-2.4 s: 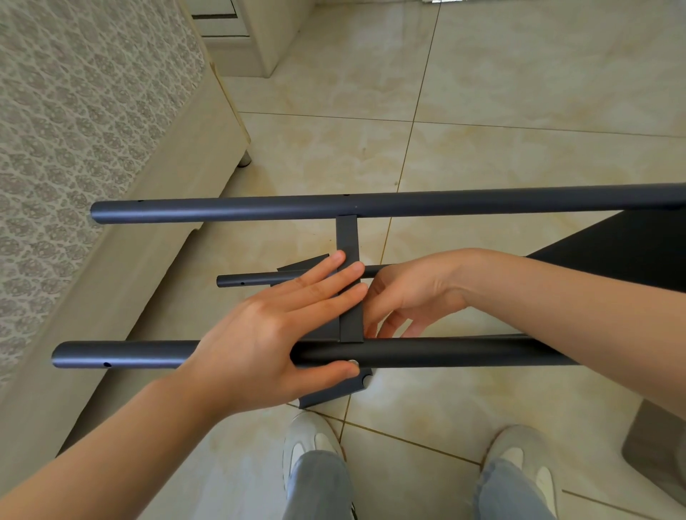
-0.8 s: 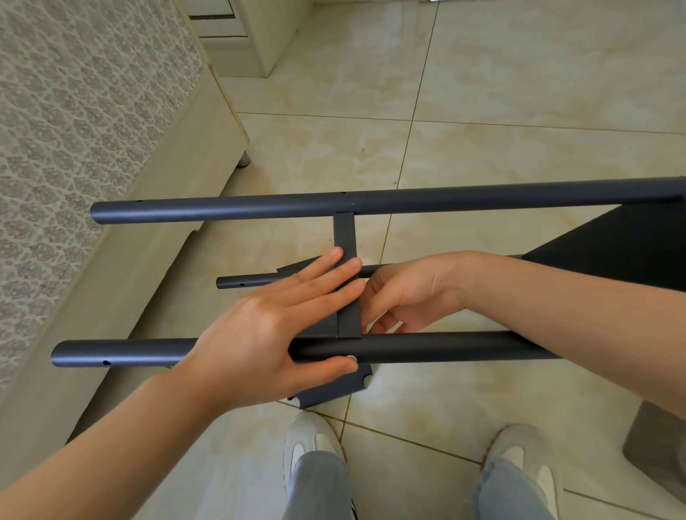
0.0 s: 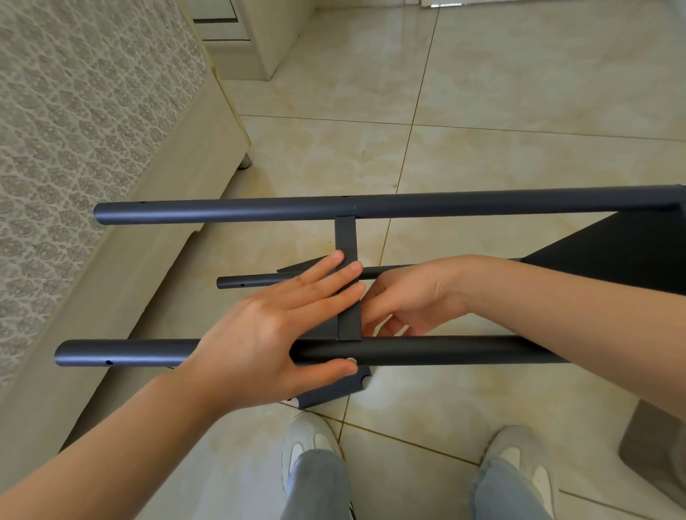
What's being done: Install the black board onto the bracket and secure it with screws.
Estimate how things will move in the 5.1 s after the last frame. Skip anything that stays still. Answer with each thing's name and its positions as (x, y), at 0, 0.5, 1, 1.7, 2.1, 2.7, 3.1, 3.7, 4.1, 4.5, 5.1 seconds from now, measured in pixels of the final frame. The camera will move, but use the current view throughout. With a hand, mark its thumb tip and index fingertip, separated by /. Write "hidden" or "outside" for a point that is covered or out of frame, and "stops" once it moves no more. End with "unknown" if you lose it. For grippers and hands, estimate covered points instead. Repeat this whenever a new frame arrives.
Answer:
black four-legged shelf rack: (349, 294) (353, 290) (351, 293) (344, 289) (348, 273) (374, 193) (486, 114) (667, 113) outside (675, 159) (608, 190)
left hand: (355, 358)/(359, 281) (358, 358)/(361, 282) (349, 332)/(345, 278) (275, 311)/(284, 303) (270, 277)/(271, 272) (316, 90)/(295, 87) outside outside (680, 22)/outside (572, 120)/outside (449, 192)/(467, 72)
right hand: (351, 332)/(342, 343) (358, 329)/(358, 342) (379, 307)/(369, 308) (388, 299)/(370, 285) (412, 279)/(389, 267) (465, 204)/(455, 179) (556, 192)/(558, 160) (548, 271)/(569, 238) outside outside outside

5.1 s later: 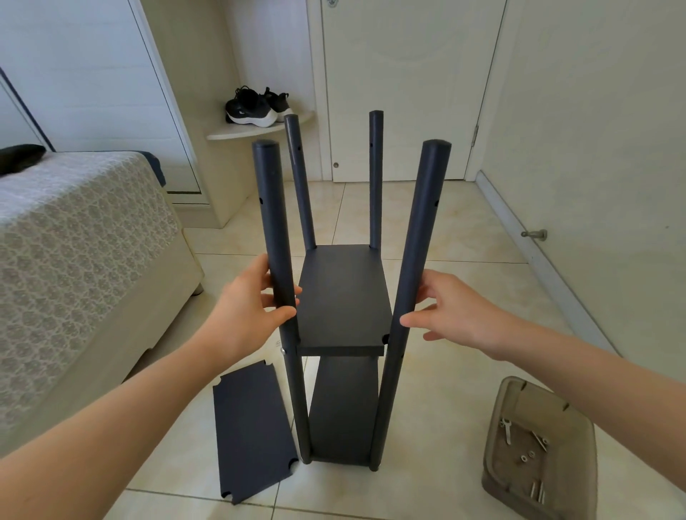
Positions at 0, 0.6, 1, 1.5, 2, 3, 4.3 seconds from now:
translucent plastic hardware box: (538, 452) (538, 452) (538, 452) (538, 452) (538, 452) (538, 452) (495, 445)
left hand: (293, 306)/(290, 270) (292, 327)/(285, 300) (288, 355)/(277, 369) (367, 370)/(370, 320) (369, 367)/(375, 319) (395, 375)/(374, 325) (399, 367)/(374, 332)
right hand: (396, 314)/(397, 285) (397, 334)/(393, 316) (394, 327)/(393, 306) (396, 327)/(387, 308) (393, 330)/(380, 304) (392, 321)/(392, 302) (437, 460)/(458, 444)

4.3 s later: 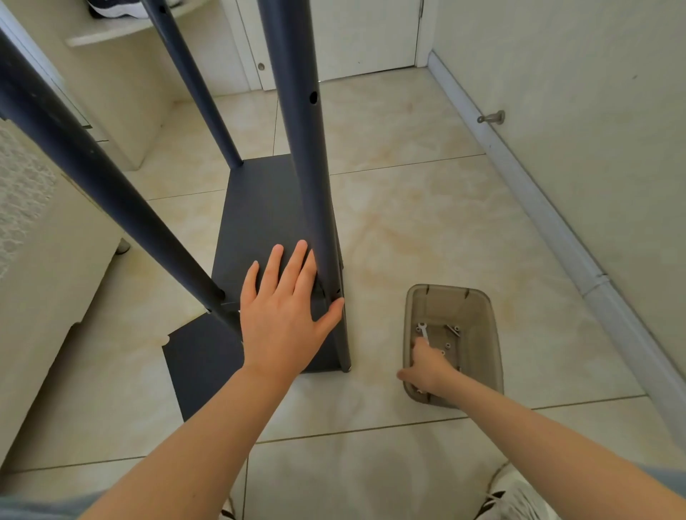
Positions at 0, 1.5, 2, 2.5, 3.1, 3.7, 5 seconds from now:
translucent plastic hardware box: (453, 343) (430, 356) stops
silver screw: hidden hidden hidden (390, 298) (363, 303) (350, 300) (341, 298)
left hand: (337, 293)/(305, 258) (338, 291)/(309, 256) (335, 295)/(307, 257) (341, 292)/(313, 248) (320, 297)/(303, 260) (291, 294)/(296, 306) (316, 282)/(324, 287)
right hand: (397, 370)/(418, 350) (429, 380)/(423, 376) (415, 382)/(419, 379) (382, 288)/(386, 296) (356, 294)/(355, 303) (355, 308)/(344, 309) (347, 303)/(339, 305)

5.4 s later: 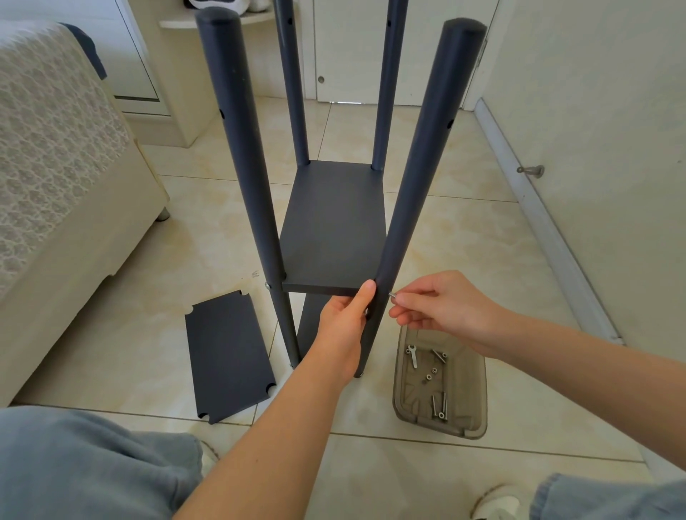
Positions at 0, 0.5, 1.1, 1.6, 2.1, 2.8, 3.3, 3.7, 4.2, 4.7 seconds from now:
right hand: (396, 298)/(390, 302) (396, 301)/(390, 303) (397, 302)/(394, 304) (399, 300)/(390, 304) (396, 301)/(389, 309) (394, 294)/(389, 307) (396, 296)/(393, 303) (393, 295)/(397, 304) (383, 292)/(376, 260) (379, 287)/(373, 257)

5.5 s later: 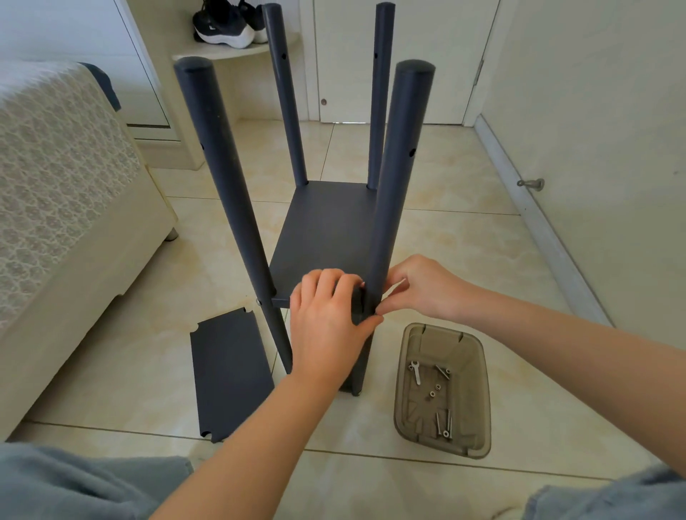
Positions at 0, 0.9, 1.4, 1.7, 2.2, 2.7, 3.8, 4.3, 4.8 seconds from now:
small silver nut: hidden hidden hidden hidden hidden hidden (429, 394) (420, 370) (384, 312)
left hand: (379, 318)/(354, 291) (379, 303)/(358, 268) (373, 304)/(354, 273) (371, 301)/(350, 275) (374, 299)/(352, 279) (369, 304)/(350, 286) (378, 306)/(361, 287) (380, 306)/(361, 283) (378, 301)/(362, 277)
right hand: (375, 309)/(370, 299) (363, 277)/(357, 278) (366, 280)/(360, 283) (389, 296)/(382, 301) (436, 376)/(433, 381) (412, 422)/(415, 420) (435, 390)/(432, 391) (421, 376)/(424, 372) (387, 314)/(389, 309)

